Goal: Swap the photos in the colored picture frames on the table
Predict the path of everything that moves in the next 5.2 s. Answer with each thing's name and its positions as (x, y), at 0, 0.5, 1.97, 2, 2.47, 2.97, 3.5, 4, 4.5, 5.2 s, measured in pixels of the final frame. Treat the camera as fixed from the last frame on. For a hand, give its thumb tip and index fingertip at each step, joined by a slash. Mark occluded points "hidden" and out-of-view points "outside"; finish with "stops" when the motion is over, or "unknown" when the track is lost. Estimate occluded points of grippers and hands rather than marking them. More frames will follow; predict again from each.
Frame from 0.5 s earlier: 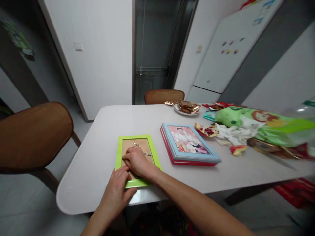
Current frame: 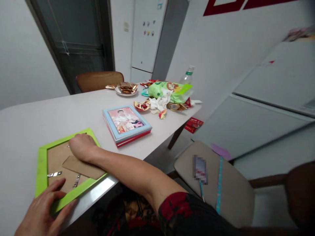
lime green picture frame: (71, 166) (73, 163) (69, 170) (69, 170) (47, 162) (112, 115) (128, 120) (88, 125) (61, 126) outside
brown backing board with stand: (70, 164) (72, 164) (80, 167) (79, 167) (47, 161) hidden hidden hidden hidden hidden
photo of woman in yellow dress: hidden hidden hidden hidden hidden (111, 114) (127, 119) (88, 124) (63, 125) (16, 130)
stack of blue and red picture frames: (126, 123) (126, 123) (126, 123) (126, 123) (126, 123) (126, 123) (130, 133) (95, 137) (70, 136) (50, 130)
right hand: (76, 146)/(75, 147) (75, 141)/(74, 140) (66, 145)/(66, 145) (65, 145)/(65, 145) (85, 142)/(84, 143) (126, 113)/(122, 110) (138, 116)/(135, 116) (105, 120)/(104, 120) (87, 116)/(90, 112) (44, 130)/(47, 110)

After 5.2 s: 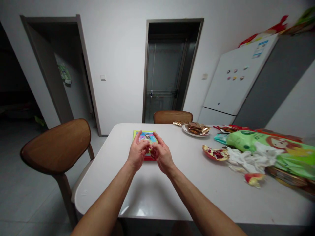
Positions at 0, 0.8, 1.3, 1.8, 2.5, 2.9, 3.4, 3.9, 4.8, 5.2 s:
lime green picture frame: (147, 138) (147, 138) (147, 140) (168, 163) (150, 180) (147, 181) (148, 182) (149, 185) (149, 182) (148, 182)
brown backing board with stand: hidden hidden hidden (168, 162) (150, 181) (148, 182) (148, 183) (149, 185) (149, 182) (149, 181)
left hand: (148, 140)/(145, 133) (142, 144)/(148, 155) (147, 150)/(148, 150) (167, 167)/(165, 155) (166, 221)/(172, 201) (152, 224)/(159, 200) (147, 224)/(144, 212) (147, 227)/(143, 216) (148, 225)/(145, 211) (150, 224)/(146, 210)
right hand: (153, 143)/(153, 133) (149, 142)/(150, 151) (149, 153)/(146, 149) (170, 181)/(174, 166) (177, 210)/(171, 214) (171, 215)/(169, 229) (156, 183)/(153, 182) (157, 186)/(156, 186) (152, 177)/(148, 175) (137, 180)/(137, 181)

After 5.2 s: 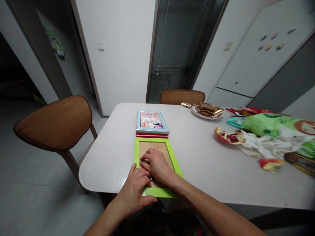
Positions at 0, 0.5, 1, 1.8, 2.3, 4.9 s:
lime green picture frame: (156, 164) (156, 161) (155, 156) (154, 157) (156, 163) (156, 163)
brown backing board with stand: (156, 162) (155, 161) (154, 155) (154, 155) (150, 152) (112, 155)
left hand: (156, 203)/(152, 190) (159, 198)/(154, 183) (154, 187)/(151, 167) (154, 186)/(149, 168) (142, 157)/(139, 149) (103, 159)/(101, 153)
right hand: (142, 161)/(142, 161) (153, 143)/(153, 144) (152, 140)/(150, 138) (160, 167)/(158, 157) (160, 162)/(157, 154) unknown

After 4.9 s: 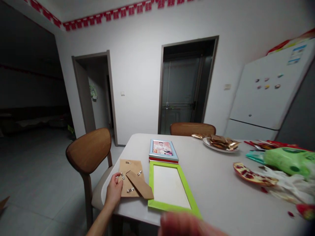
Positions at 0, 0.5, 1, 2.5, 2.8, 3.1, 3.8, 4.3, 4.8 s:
lime green picture frame: (169, 186) (169, 186) (169, 186) (174, 192) (179, 198) (181, 199) (178, 207) (177, 209) (180, 210)
brown backing board with stand: (131, 178) (131, 179) (129, 182) (128, 185) stops
photo of woman in yellow dress: (169, 186) (169, 186) (169, 186) (173, 191) (178, 196) (179, 197) (177, 204) (176, 205) (178, 202)
left hand: (125, 179)/(123, 174) (123, 181)/(123, 175) (119, 185)/(118, 176) (165, 210)/(165, 195) (177, 220)/(174, 203) (179, 222)/(178, 208) outside/(180, 235) outside outside/(183, 212)

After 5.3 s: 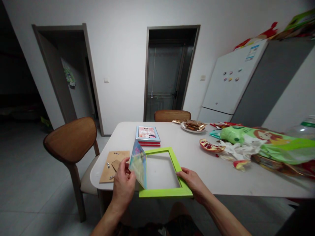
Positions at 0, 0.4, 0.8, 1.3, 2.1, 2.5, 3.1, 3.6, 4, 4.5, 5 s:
photo of woman in yellow dress: (138, 165) (141, 171) (142, 170) (142, 169) (139, 154) (153, 156) (164, 169) (161, 168) (161, 168) (159, 169) (157, 169)
left hand: (133, 172)/(131, 160) (130, 185)/(129, 174) (130, 186)/(128, 174) (139, 191)/(145, 176) (131, 167)/(137, 158) (145, 166)/(144, 158) (155, 189)/(154, 175) (155, 195)/(156, 181) (154, 196)/(159, 190) stops
right hand: (176, 174)/(171, 170) (181, 174)/(179, 169) (181, 175)/(181, 170) (180, 175)/(181, 170) (165, 170)/(161, 164) (162, 162)/(161, 161) (172, 164)/(167, 161) (171, 162)/(166, 161) (169, 161)/(168, 161) (167, 162)/(169, 161) (167, 164)/(169, 158)

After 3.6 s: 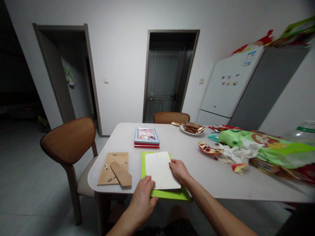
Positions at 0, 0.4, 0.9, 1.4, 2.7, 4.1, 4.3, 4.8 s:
lime green picture frame: (161, 174) (161, 174) (161, 174) (161, 174) (161, 174) (156, 172) (156, 173) (154, 174)
brown backing board with stand: (114, 168) (114, 168) (114, 168) (114, 168) (156, 172) stops
left hand: (154, 198)/(155, 183) (153, 199)/(158, 193) (153, 198)/(159, 191) (153, 199)/(159, 191) (157, 192)/(156, 181) (154, 200)/(153, 190) (154, 199)/(153, 191) (152, 199)/(152, 189)
right hand: (170, 165)/(165, 163) (168, 164)/(167, 164) (166, 164)/(168, 163) (166, 167)/(168, 160) (171, 182)/(166, 175) (162, 168)/(164, 171) (163, 170)/(165, 173) (163, 182)/(159, 177)

